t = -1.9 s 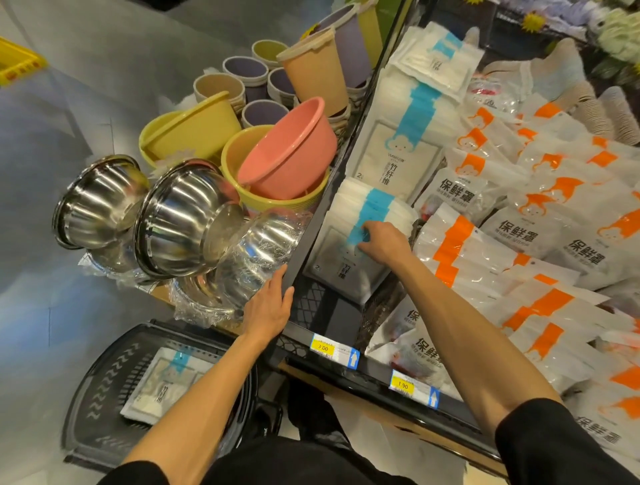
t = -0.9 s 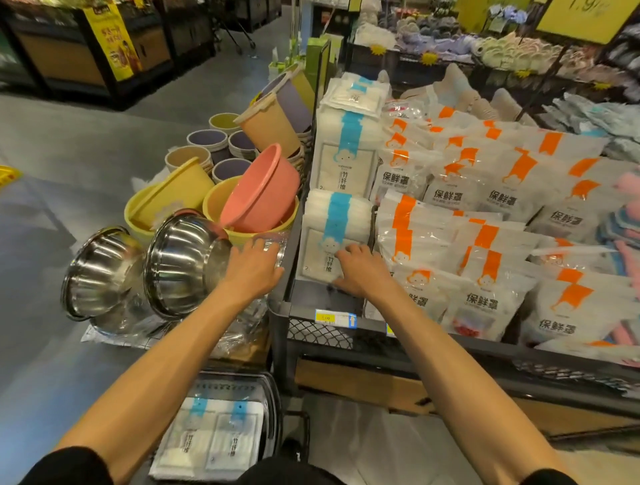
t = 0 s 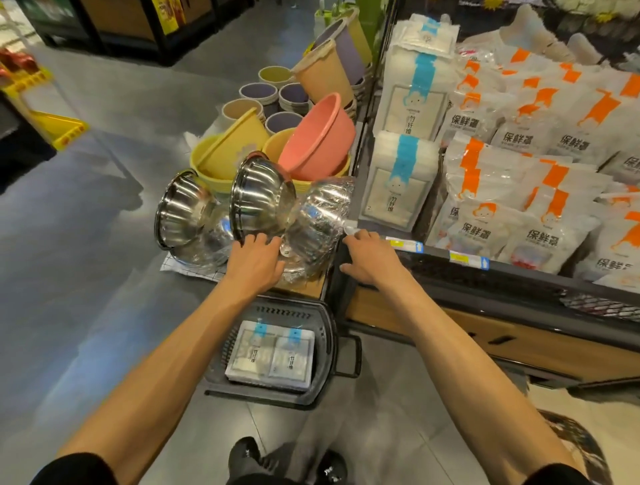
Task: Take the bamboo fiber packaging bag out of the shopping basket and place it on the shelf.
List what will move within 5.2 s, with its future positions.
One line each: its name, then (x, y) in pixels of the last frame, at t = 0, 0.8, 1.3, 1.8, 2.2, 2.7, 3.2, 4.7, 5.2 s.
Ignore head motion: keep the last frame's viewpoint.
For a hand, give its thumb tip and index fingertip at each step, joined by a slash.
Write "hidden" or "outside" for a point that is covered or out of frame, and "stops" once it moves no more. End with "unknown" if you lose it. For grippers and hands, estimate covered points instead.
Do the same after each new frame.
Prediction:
white and blue bamboo fiber bag: (292, 357) (292, 357) (292, 357) (292, 357) (290, 358) (276, 354) (271, 340) (427, 292) (442, 210)
white and blue bamboo fiber bag: (252, 352) (252, 352) (252, 352) (252, 352) (254, 351) (245, 350) (230, 335) (338, 271) (339, 212)
left hand: (282, 260)/(275, 241) (219, 292)/(215, 282) (241, 332)/(237, 325) (253, 343)/(244, 335) (249, 343)/(237, 339) (247, 339)/(246, 338) (230, 319)/(232, 318) (320, 250)/(320, 245) (322, 191)/(321, 188)
right hand: (341, 265)/(348, 240) (278, 308)/(289, 295) (290, 340)/(298, 331) (293, 346)/(306, 338) (293, 350)/(314, 340) (284, 342)/(294, 344) (293, 320)/(294, 319) (468, 261)/(465, 254) (474, 189)/(475, 187)

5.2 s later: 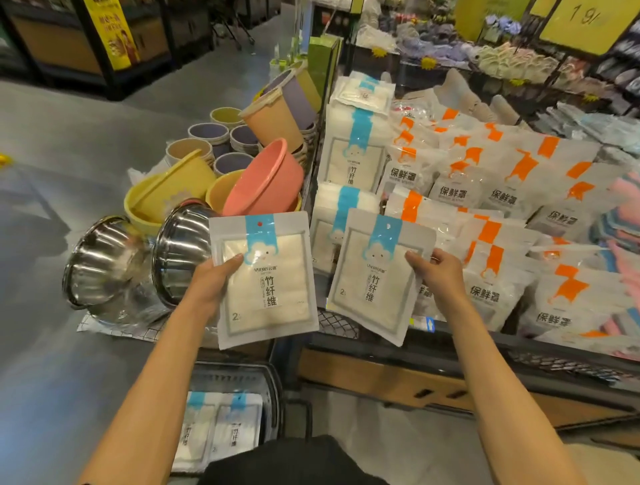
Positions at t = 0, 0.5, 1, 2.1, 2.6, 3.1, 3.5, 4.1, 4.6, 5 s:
white and blue bamboo fiber bag: (378, 276) (353, 238) (341, 244) (336, 255) (334, 245) (335, 248) (339, 245) hidden hidden hidden
white and blue bamboo fiber bag: (265, 280) (264, 267) (260, 245) (261, 244) (260, 247) (261, 248) (280, 238) (343, 233) (343, 232) (346, 224)
left hand: (244, 258)/(244, 252) (243, 247)/(243, 243) (240, 229)/(238, 227) (242, 230)/(240, 228) (240, 233)/(237, 230) (244, 233)/(242, 229) (263, 223)/(264, 216) (330, 216)/(330, 212) (325, 215)/(324, 211) (304, 259)/(289, 246)
right hand: (409, 253)/(411, 250) (372, 227)/(381, 228) (359, 234)/(366, 241) (347, 246)/(352, 242) (345, 234)/(350, 232) (350, 234)/(349, 224) (356, 227)/(355, 208) (360, 214)/(362, 199) (355, 212)/(361, 207) (354, 211)/(363, 207)

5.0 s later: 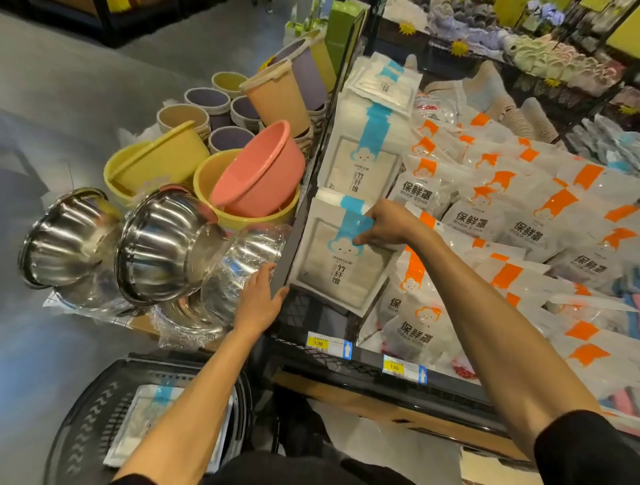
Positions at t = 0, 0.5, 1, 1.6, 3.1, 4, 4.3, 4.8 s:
white and blue bamboo fiber bag: (342, 258) (333, 268) (328, 271) (329, 273) stops
left hand: (288, 286)/(273, 265) (282, 295)/(270, 275) (281, 297)/(269, 276) (280, 298)/(270, 276) (206, 378)/(203, 344) (45, 421)/(55, 388) (82, 402)/(84, 380) (139, 398)/(134, 385)
right hand: (353, 241)/(365, 235) (342, 257)/(362, 251) (335, 256)/(348, 252) (339, 257)/(346, 254) (303, 391)/(319, 357) (163, 425)/(191, 387) (173, 410)/(193, 384) (199, 401)/(211, 384)

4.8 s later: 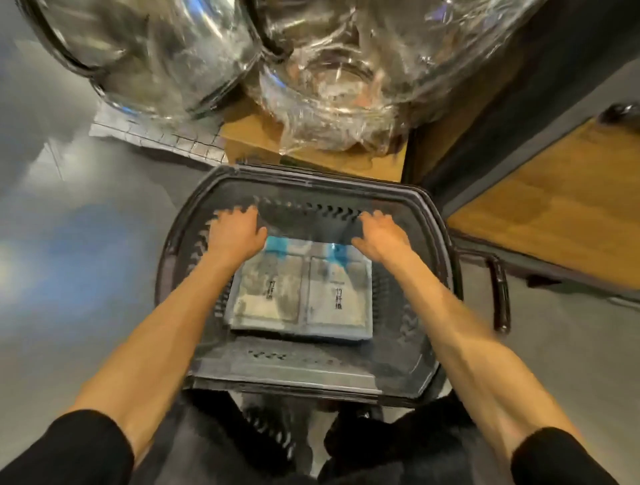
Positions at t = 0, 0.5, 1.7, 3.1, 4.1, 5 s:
white and blue bamboo fiber bag: (338, 291) (340, 291) (319, 282) hidden hidden outside
white and blue bamboo fiber bag: (270, 286) (274, 282) (256, 276) hidden hidden hidden
left hand: (262, 229)/(249, 214) (265, 262)/(246, 250) (252, 252)/(248, 252) unknown
right hand: (353, 236)/(363, 215) (346, 268)/(365, 254) (335, 266)/(346, 270) unknown

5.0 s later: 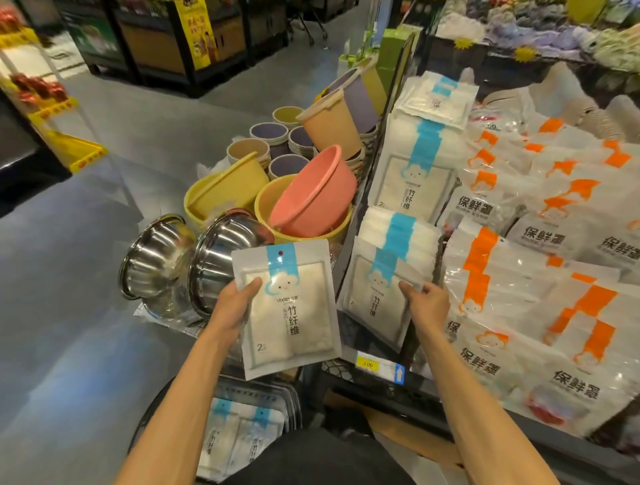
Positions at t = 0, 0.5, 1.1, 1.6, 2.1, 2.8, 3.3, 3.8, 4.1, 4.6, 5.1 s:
white and blue bamboo fiber bag: (288, 308) (293, 309) (294, 308) (296, 306) (298, 305) (307, 311) (365, 315) (388, 307) (397, 277) (380, 296) (373, 303)
left hand: (261, 281)/(266, 276) (266, 283)/(271, 276) (267, 283)/(271, 275) (268, 281)/(272, 274) (271, 281)/(274, 272) (283, 280)/(288, 270) (359, 286)/(364, 281) (364, 271)/(363, 272) (339, 290)/(331, 279) (331, 314)/(319, 290) (330, 314)/(320, 290)
right hand: (401, 282)/(404, 288) (395, 280)/(399, 293) (397, 284)/(402, 284) (398, 277)/(406, 273) (401, 279)/(402, 278) (397, 286)/(407, 263) (394, 291)/(396, 247) (397, 282)/(417, 271) (401, 268)/(422, 263) (385, 283)/(404, 280) (383, 287)/(394, 282)

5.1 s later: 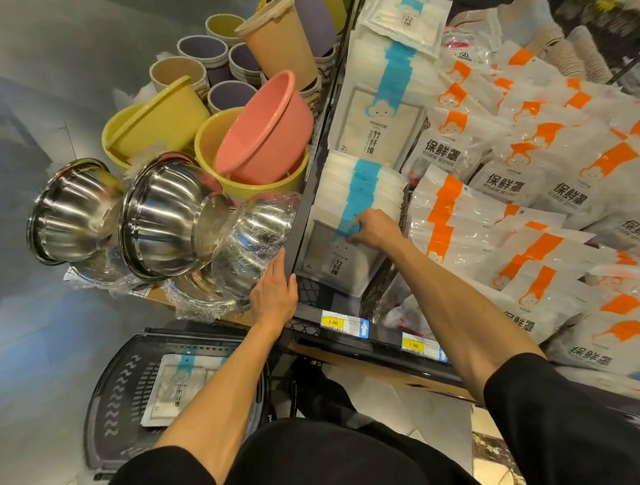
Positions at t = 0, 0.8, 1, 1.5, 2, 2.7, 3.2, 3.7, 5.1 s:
left hand: (292, 274)/(280, 249) (292, 274)/(279, 249) (294, 275)/(280, 250) (281, 266)/(275, 243) (259, 296)/(255, 259) (123, 430)/(123, 377) (64, 414)/(65, 381) (139, 380)/(135, 365) (166, 381)/(156, 377)
right hand: (348, 242)/(359, 237) (347, 236)/(354, 228) (350, 231)/(354, 219) (347, 257)/(358, 238) (321, 323)/(335, 282) (215, 438)/(239, 384) (151, 420)/(177, 382) (200, 385)/(214, 366) (225, 384)/(243, 379)

